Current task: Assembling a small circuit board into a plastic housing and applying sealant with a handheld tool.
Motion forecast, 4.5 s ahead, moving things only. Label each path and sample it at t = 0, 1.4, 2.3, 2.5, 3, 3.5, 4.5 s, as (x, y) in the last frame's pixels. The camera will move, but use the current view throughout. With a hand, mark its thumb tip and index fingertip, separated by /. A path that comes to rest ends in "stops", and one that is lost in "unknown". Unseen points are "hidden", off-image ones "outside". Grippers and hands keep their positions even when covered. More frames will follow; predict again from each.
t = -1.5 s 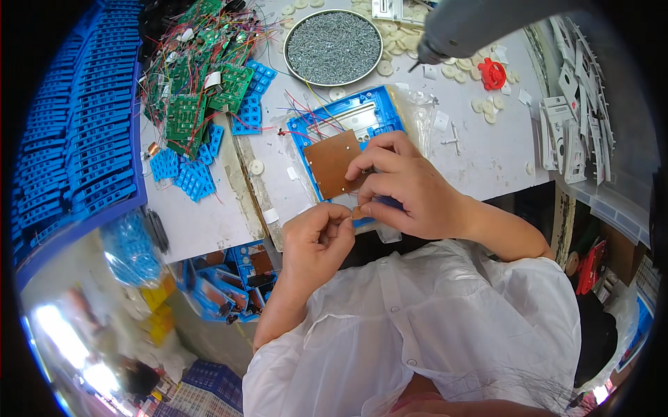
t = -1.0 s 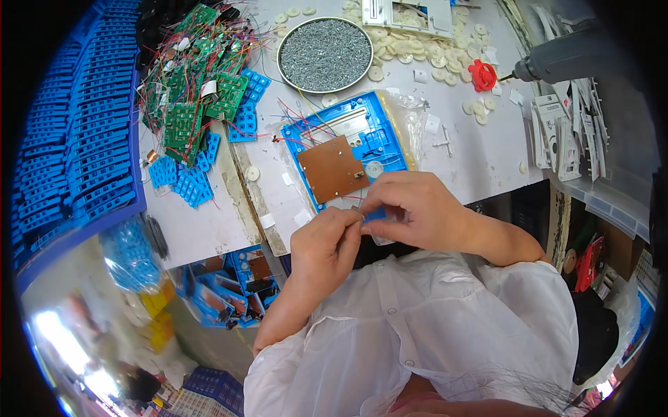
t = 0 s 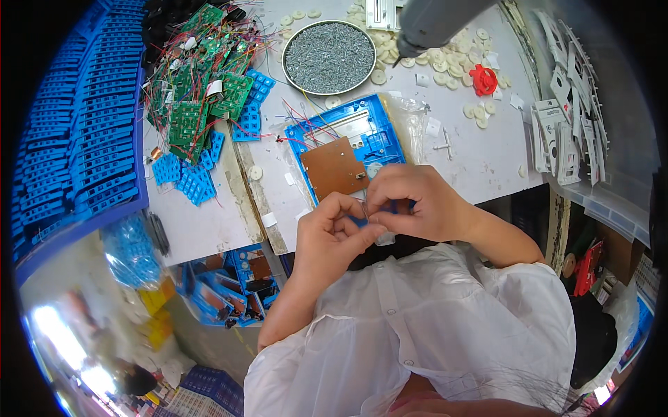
small brown wired circuit board: (366, 216) (343, 204) (341, 202) (341, 205) (340, 205) (334, 206) (333, 206)
left hand: (377, 227)/(363, 217) (328, 221)/(336, 208) (325, 219)/(336, 205) (326, 215)/(333, 206) (329, 217)/(326, 211) (268, 241)/(263, 242) (288, 248)/(283, 248)
right hand: (380, 217)/(378, 212) (368, 226)/(352, 212) (364, 231)/(352, 204) (364, 232)/(353, 204) (364, 232)/(348, 204) (362, 235)/(347, 205) (365, 242)/(341, 202)

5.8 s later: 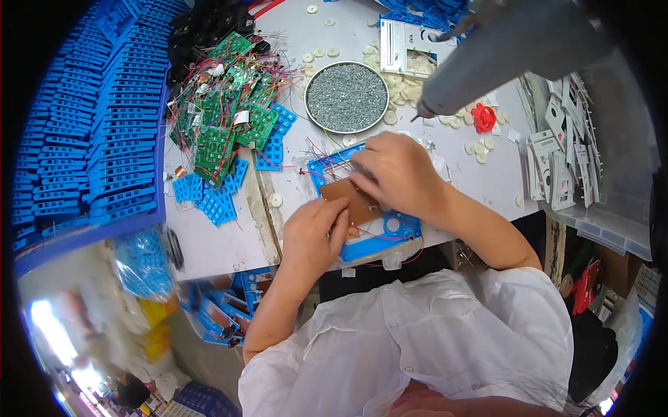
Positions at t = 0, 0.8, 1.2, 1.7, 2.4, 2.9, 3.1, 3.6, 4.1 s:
left hand: (344, 213)/(344, 202) (349, 223)/(361, 189) (349, 227)/(362, 194) (347, 222)/(358, 190) (354, 216)/(367, 179) (355, 217)/(370, 186) (355, 218)/(370, 184) (352, 219)/(367, 183) (351, 217)/(363, 182)
right hand: (361, 173)/(363, 164) (363, 199)/(355, 187) (333, 159)/(330, 153) (368, 175)/(367, 165) (391, 188)/(387, 184) (385, 186)/(385, 179) (388, 183)/(386, 176) stops

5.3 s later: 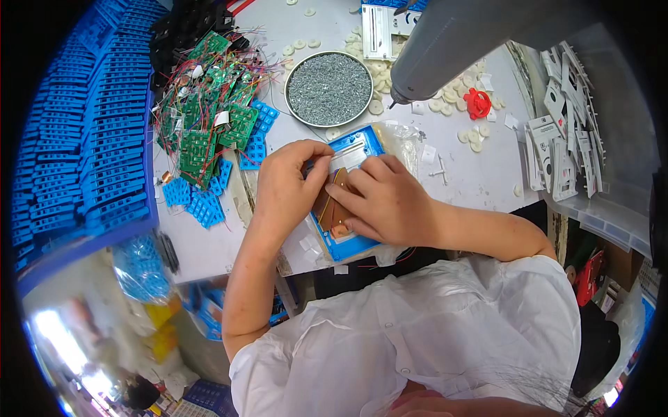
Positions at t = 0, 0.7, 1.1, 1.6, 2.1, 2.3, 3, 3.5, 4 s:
left hand: (328, 163)/(328, 154) (355, 190)/(356, 181) (345, 163)/(334, 155) (339, 164)/(331, 163) (343, 215)/(341, 188) (330, 222)/(323, 211) (314, 178)/(309, 170) (315, 174)/(314, 168) (320, 178)/(317, 171)
right hand: (353, 221)/(335, 187) (410, 227)/(398, 187) (399, 220)/(383, 184) (372, 211)/(360, 176) (370, 210)/(358, 180) (345, 180)/(341, 168) (321, 174)/(318, 167) (326, 165)/(319, 160) (345, 182)/(323, 159)

